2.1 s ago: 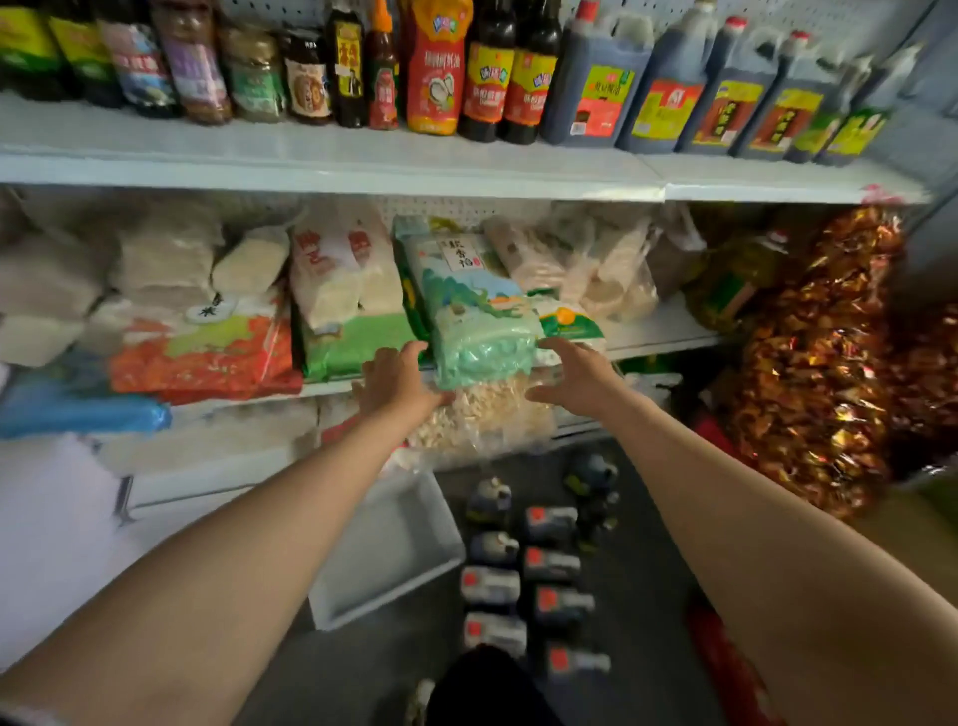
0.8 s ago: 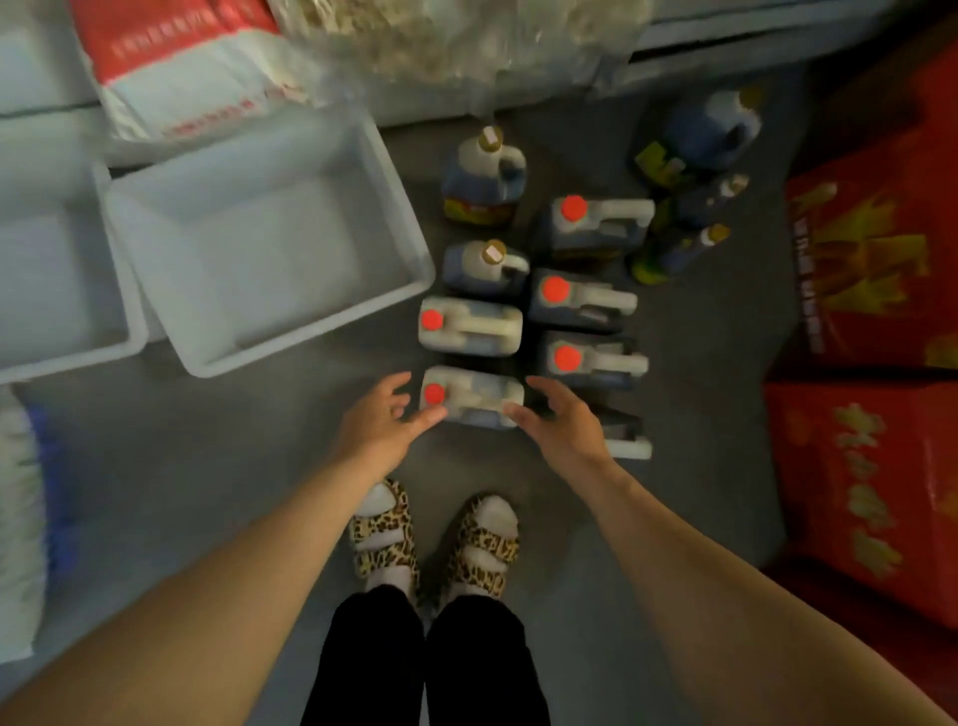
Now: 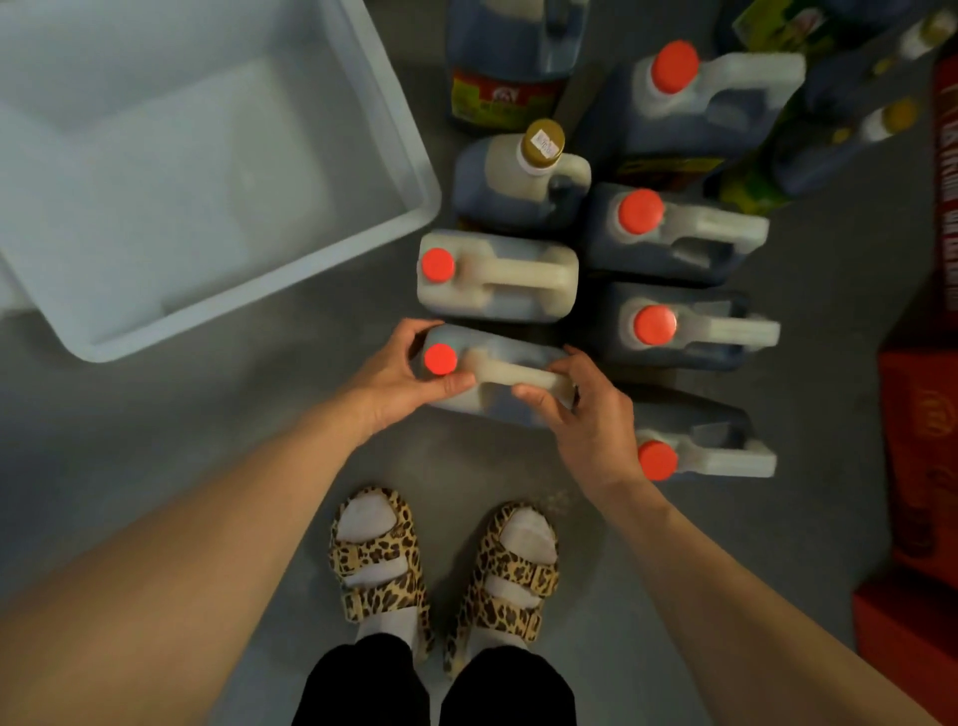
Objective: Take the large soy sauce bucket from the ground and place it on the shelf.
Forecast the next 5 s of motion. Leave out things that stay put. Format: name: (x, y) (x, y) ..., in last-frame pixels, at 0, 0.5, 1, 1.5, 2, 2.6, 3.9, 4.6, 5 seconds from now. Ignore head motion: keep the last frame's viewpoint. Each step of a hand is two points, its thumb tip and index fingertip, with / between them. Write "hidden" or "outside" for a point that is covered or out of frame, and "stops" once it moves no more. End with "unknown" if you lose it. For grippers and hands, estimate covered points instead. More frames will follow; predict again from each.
red-capped soy sauce jug with green and orange label: (494, 377) (551, 469) hidden hidden hidden hidden hidden hidden hidden
left hand: (481, 384)/(449, 330) (533, 356)/(419, 322) unknown
right hand: (519, 385)/(540, 375) (691, 367)/(717, 302) unknown

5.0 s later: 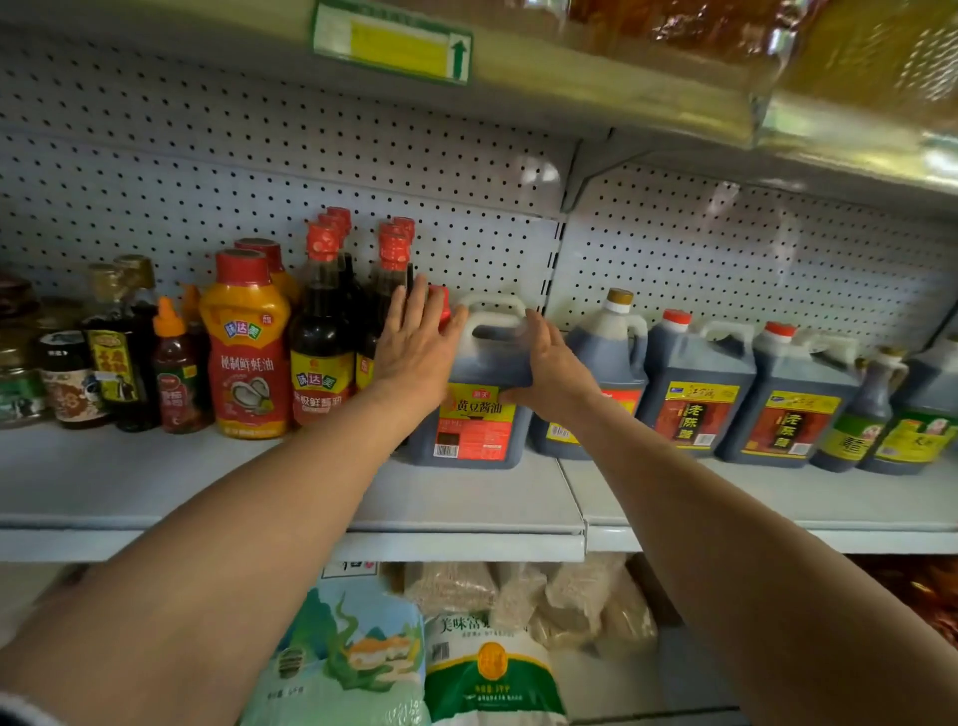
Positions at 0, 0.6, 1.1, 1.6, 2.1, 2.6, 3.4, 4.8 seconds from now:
red-capped soy sauce jug with green and orange label: (476, 392) (486, 312) stops
red-capped soy sauce jug with green and orange label: outside outside outside outside outside outside outside (508, 442)
left hand: (440, 386)/(463, 293) (402, 559)/(401, 487) outside outside outside outside outside (489, 434)/(460, 356)
right hand: (501, 398)/(532, 308) (479, 564)/(492, 473) outside outside outside outside outside (527, 356)/(544, 348)

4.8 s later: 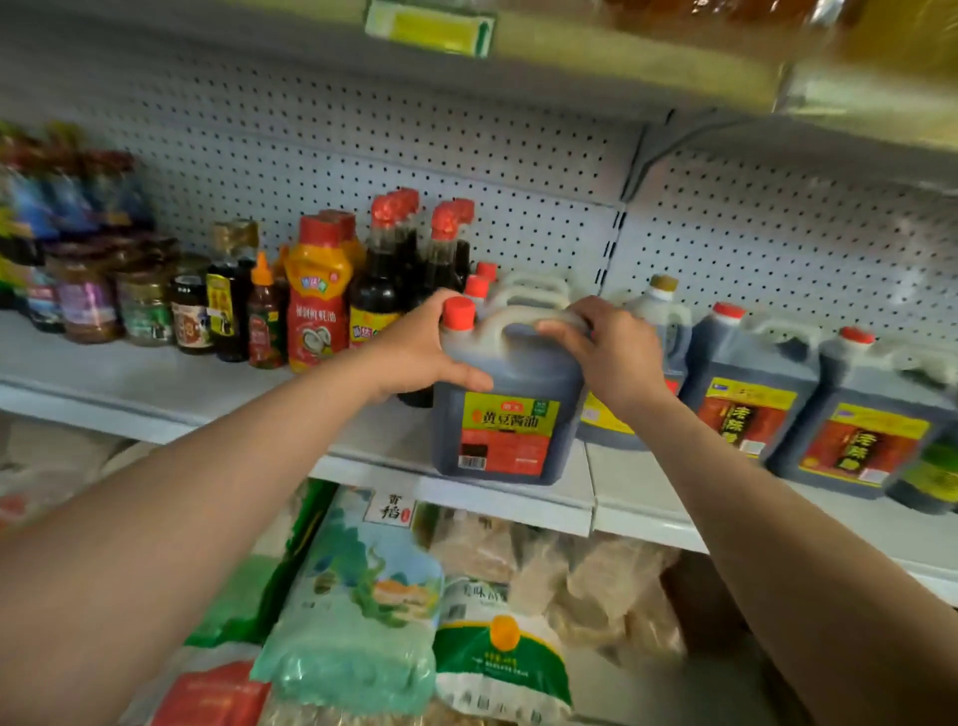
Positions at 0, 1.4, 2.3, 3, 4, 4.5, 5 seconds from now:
red-capped soy sauce jug with green and orange label: (509, 397) (502, 383) (505, 363) stops
left hand: (491, 386)/(477, 314) (480, 386)/(517, 291) (481, 368)/(515, 275) (420, 476)/(420, 402) outside outside outside
right hand: (536, 319)/(562, 318) (520, 392)/(546, 303) (523, 377)/(543, 289) (484, 483)/(518, 399) outside outside outside

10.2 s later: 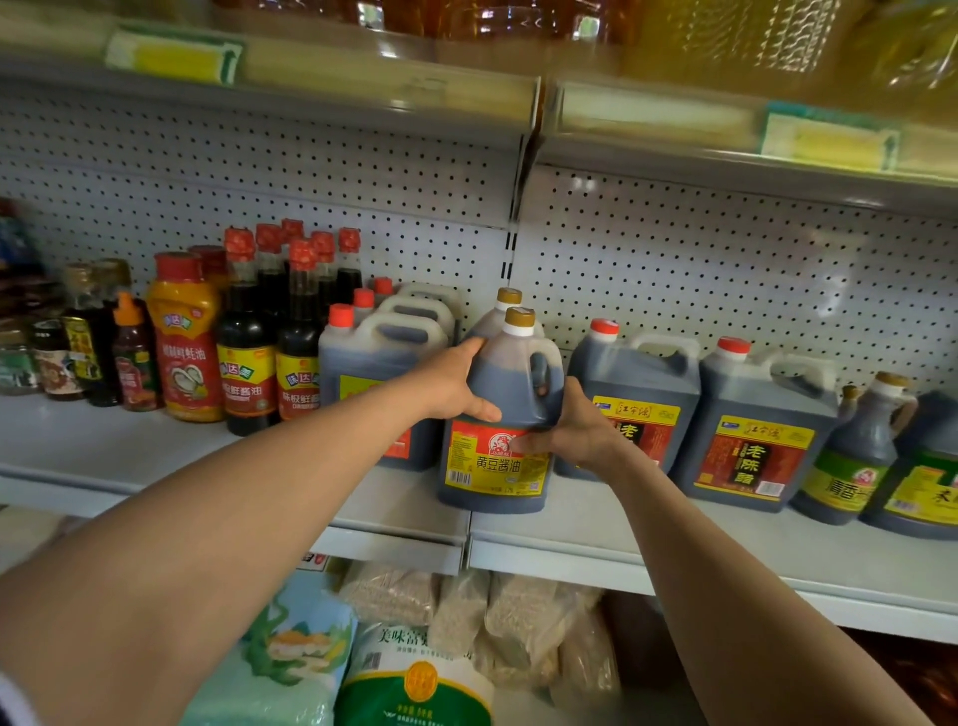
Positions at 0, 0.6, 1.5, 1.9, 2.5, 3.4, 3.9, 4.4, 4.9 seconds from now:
gold-capped soy sauce jug with red and yellow label: (501, 419) (492, 409) (487, 337) stops
left hand: (499, 418)/(481, 340) (489, 409)/(468, 344) (268, 633)/(267, 555) outside outside outside outside outside outside
right hand: (508, 448)/(541, 396) (501, 437)/(535, 390) (325, 638)/(373, 552) outside outside outside outside outside outside

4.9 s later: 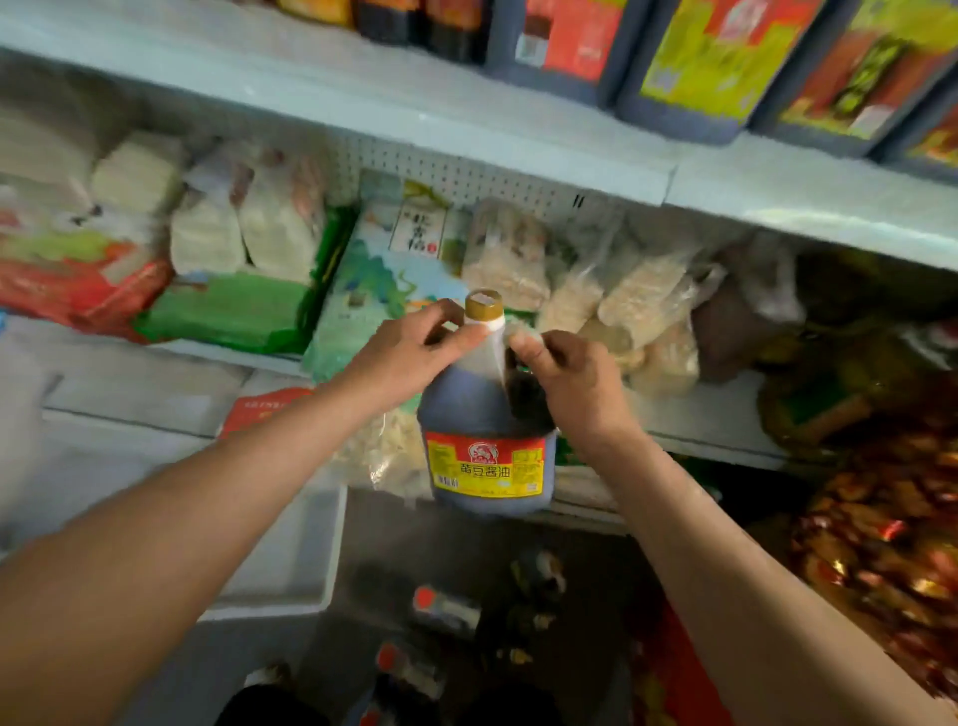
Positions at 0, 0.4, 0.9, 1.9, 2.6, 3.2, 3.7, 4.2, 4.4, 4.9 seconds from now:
gold-capped soy sauce jug with red and yellow label: (488, 416) (757, 108) (781, 37) (747, 30) (712, 7) (706, 12) (706, 31) (706, 31) (706, 31) hidden
left hand: (490, 336)/(472, 330) (777, 109)/outside (820, 24)/outside (760, 44)/outside (722, 16)/outside (717, 10)/outside (701, 88)/outside (418, 557)/(401, 446) outside/(291, 617) outside
right hand: (514, 329)/(530, 373) outside outside (772, 48)/outside (735, 23)/outside (736, 18)/outside (771, 138)/(839, 62) (563, 604)/(622, 506) outside/(537, 680) outside

